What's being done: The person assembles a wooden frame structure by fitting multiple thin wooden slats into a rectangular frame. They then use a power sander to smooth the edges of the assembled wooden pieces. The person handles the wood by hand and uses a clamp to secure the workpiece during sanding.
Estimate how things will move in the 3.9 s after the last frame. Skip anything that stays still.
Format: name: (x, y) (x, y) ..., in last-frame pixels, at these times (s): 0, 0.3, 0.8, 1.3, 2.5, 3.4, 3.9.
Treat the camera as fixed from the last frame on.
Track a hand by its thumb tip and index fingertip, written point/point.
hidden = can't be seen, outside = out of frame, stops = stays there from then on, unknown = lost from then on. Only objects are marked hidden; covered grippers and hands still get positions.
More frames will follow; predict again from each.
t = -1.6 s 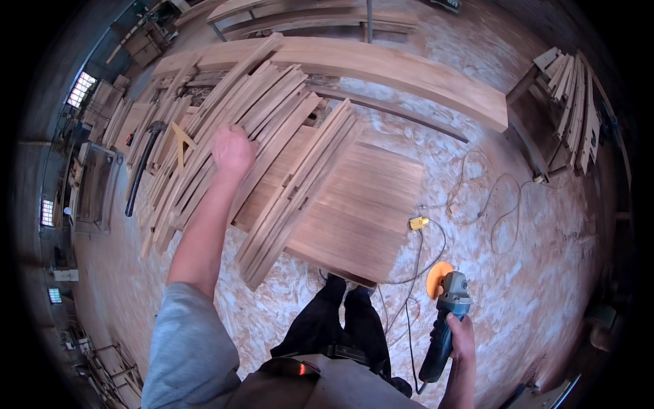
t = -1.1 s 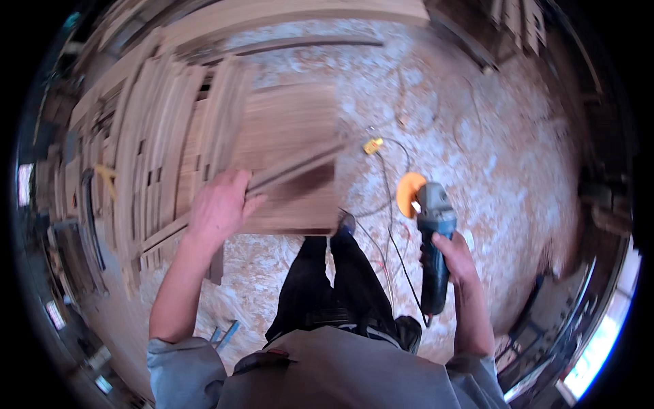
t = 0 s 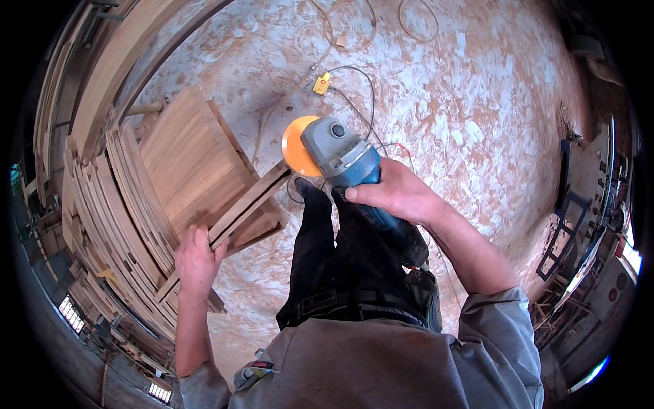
angle grinder with orange sanding disc: (358, 179) (358, 177) (357, 177) (398, 170) (401, 179) (375, 191) (362, 191)
pair of wooden slats: (225, 227) (224, 227) (224, 228) (186, 218) (170, 218) stops
pair of wooden slats: hidden hidden hidden hidden (118, 244) (215, 237) (216, 235)
left hand: (224, 242)/(205, 231) (223, 243)/(205, 232) (224, 243)/(206, 232) (194, 226)/(176, 217) (135, 239)/(121, 242) (218, 246)/(202, 232) (216, 244)/(199, 232)
right hand: (348, 194)/(351, 183) (348, 191)/(352, 181) (348, 191)/(352, 179) (388, 173)/(391, 166) (398, 176)/(401, 174) (365, 204)/(365, 194) (351, 205)/(353, 196)

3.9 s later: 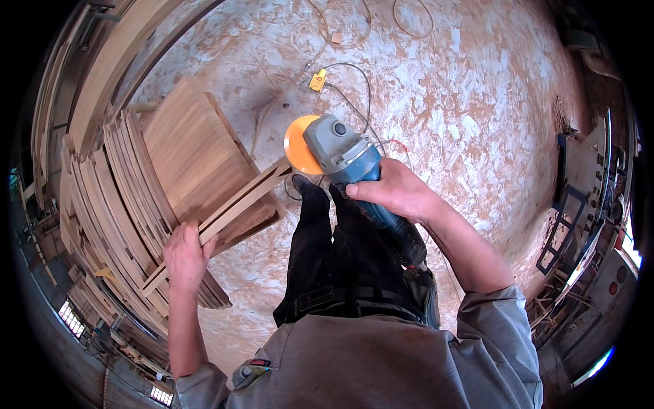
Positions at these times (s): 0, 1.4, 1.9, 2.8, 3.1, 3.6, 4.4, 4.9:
angle grinder with orange sanding disc: (359, 177) (393, 184) (398, 181) (392, 193) (396, 191) (370, 181) (356, 169) (357, 168)
pair of wooden slats: (213, 227) (186, 224) (164, 205) (171, 205) stops
pair of wooden slats: hidden hidden (127, 242) (128, 243) (171, 239) (212, 232) (216, 226) (217, 227)
left hand: (213, 237)/(196, 224) (200, 225)/(180, 216) (184, 182)/(161, 180) (140, 243)/(128, 246) (183, 249)/(165, 234) (204, 252)/(192, 236) stops
right hand: (348, 190)/(350, 183) (385, 200)/(391, 182) (390, 189)/(396, 177) (383, 199)/(388, 185) (387, 198)/(390, 186) (361, 193)/(363, 182) (346, 185)/(350, 176) (348, 183)/(351, 174)

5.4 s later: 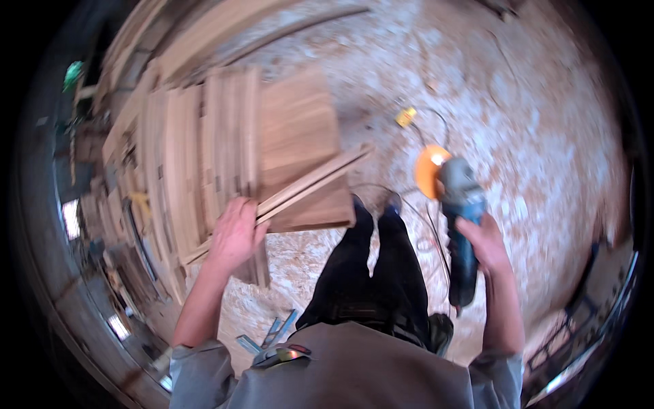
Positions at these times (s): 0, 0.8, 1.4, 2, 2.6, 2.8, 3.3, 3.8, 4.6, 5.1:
angle grinder with orange sanding disc: (462, 215) (474, 226) (465, 228) (434, 216) (428, 206) (426, 206) (431, 202) (460, 212) (459, 218) (457, 220)
pair of wooden slats: (268, 209) (218, 170) (208, 156) (208, 156) (208, 156) (208, 156) (208, 156) (208, 156) (208, 156) hidden
pair of wooden slats: hidden (195, 172) (216, 186) (271, 202) (271, 204) (270, 204) (267, 206) (197, 201) (190, 175) (187, 174)
left hand: (261, 221)/(251, 202) (210, 164)/(209, 169) (213, 204)/(201, 190) (249, 219)/(245, 197) (254, 218)/(244, 198) (254, 218)/(244, 198) (253, 220)/(244, 200) (169, 181)/(175, 179) (190, 190)/(182, 188) (194, 181)/(189, 177)
right hand: (456, 219)/(456, 213) (473, 225)/(471, 221) (460, 230)/(459, 224) (425, 221)/(424, 217) (419, 214)/(416, 211) (418, 214)/(417, 210) (423, 210)/(421, 208) (458, 211)/(455, 211) (459, 215)/(458, 217) (456, 218)/(456, 216)

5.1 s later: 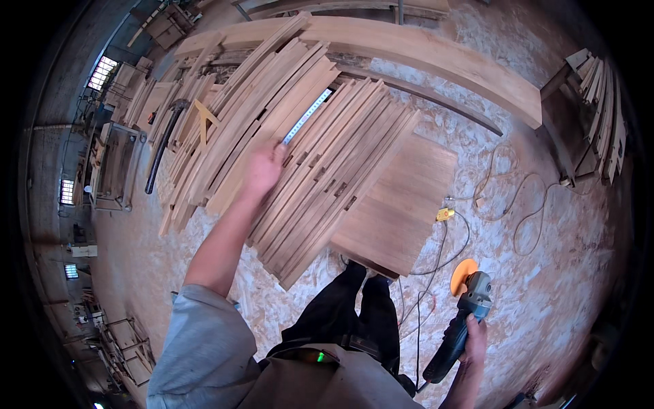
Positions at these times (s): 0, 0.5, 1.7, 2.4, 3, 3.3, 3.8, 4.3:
angle grinder with orange sanding disc: (467, 315) (462, 316) (466, 314) (452, 298) (452, 294) stops
pair of wooden slats: (255, 121) (258, 121) (340, 215) (368, 227) stops
left hand: (281, 147)/(274, 138) (258, 135)/(244, 129) (309, 217)/(321, 196) (361, 234)/(375, 216) stops
right hand: (472, 313)/(463, 312) (464, 314)/(457, 313) (466, 314)/(459, 308) (448, 301)/(440, 296) (448, 297)/(441, 293) stops

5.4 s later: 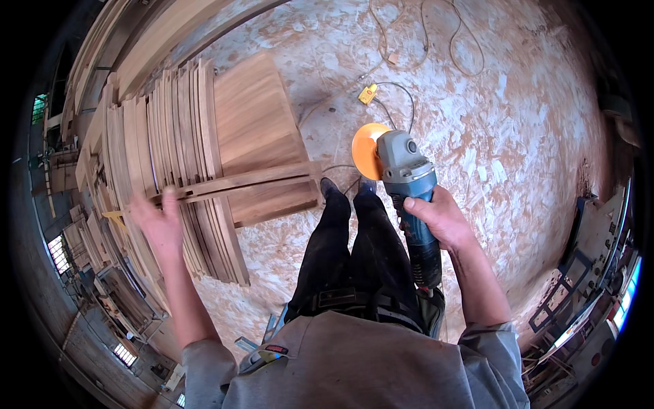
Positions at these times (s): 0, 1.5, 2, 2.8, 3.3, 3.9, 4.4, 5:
angle grinder with orange sanding disc: (411, 194) (436, 190) (425, 188) (421, 192) (416, 193) (395, 195) stops
pair of wooden slats: (220, 186) (150, 183) (162, 179) hidden hidden hidden hidden hidden
pair of wooden slats: hidden hidden (134, 188) (149, 176) (232, 195) (242, 190) stops
left hand: (162, 193)/(138, 190) (150, 192)/(150, 185) (160, 182)/(157, 176) (153, 192)/(142, 182) (218, 211)/(215, 186) (231, 204)/(232, 178) unknown
right hand: (401, 202)/(399, 192) (434, 188)/(432, 187) (421, 187)/(423, 185) (418, 189)/(418, 189) (407, 197)/(406, 189) (384, 204)/(385, 194) stops

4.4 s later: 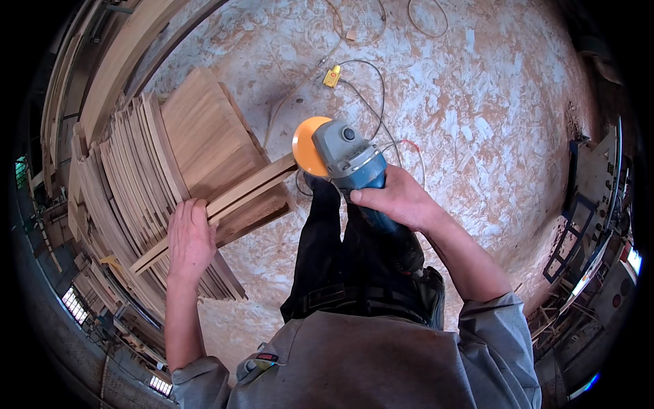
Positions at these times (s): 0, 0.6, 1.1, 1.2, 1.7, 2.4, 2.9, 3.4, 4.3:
angle grinder with orange sanding disc: (364, 183) (368, 181) (367, 180) (364, 180) (388, 177) (390, 181) (402, 175) (407, 172) (389, 174)
pair of wooden slats: (217, 209) (217, 209) (217, 208) (217, 208) (152, 183) (195, 207) (139, 237) (191, 177) (213, 193)
right hand: (353, 197)/(354, 181) (355, 194)/(357, 181) (354, 194)/(357, 182) (353, 194)/(357, 183) (379, 183)/(379, 177) (381, 187)/(384, 180) (396, 178)/(397, 175) (401, 171)/(404, 165) (383, 174)/(389, 169)

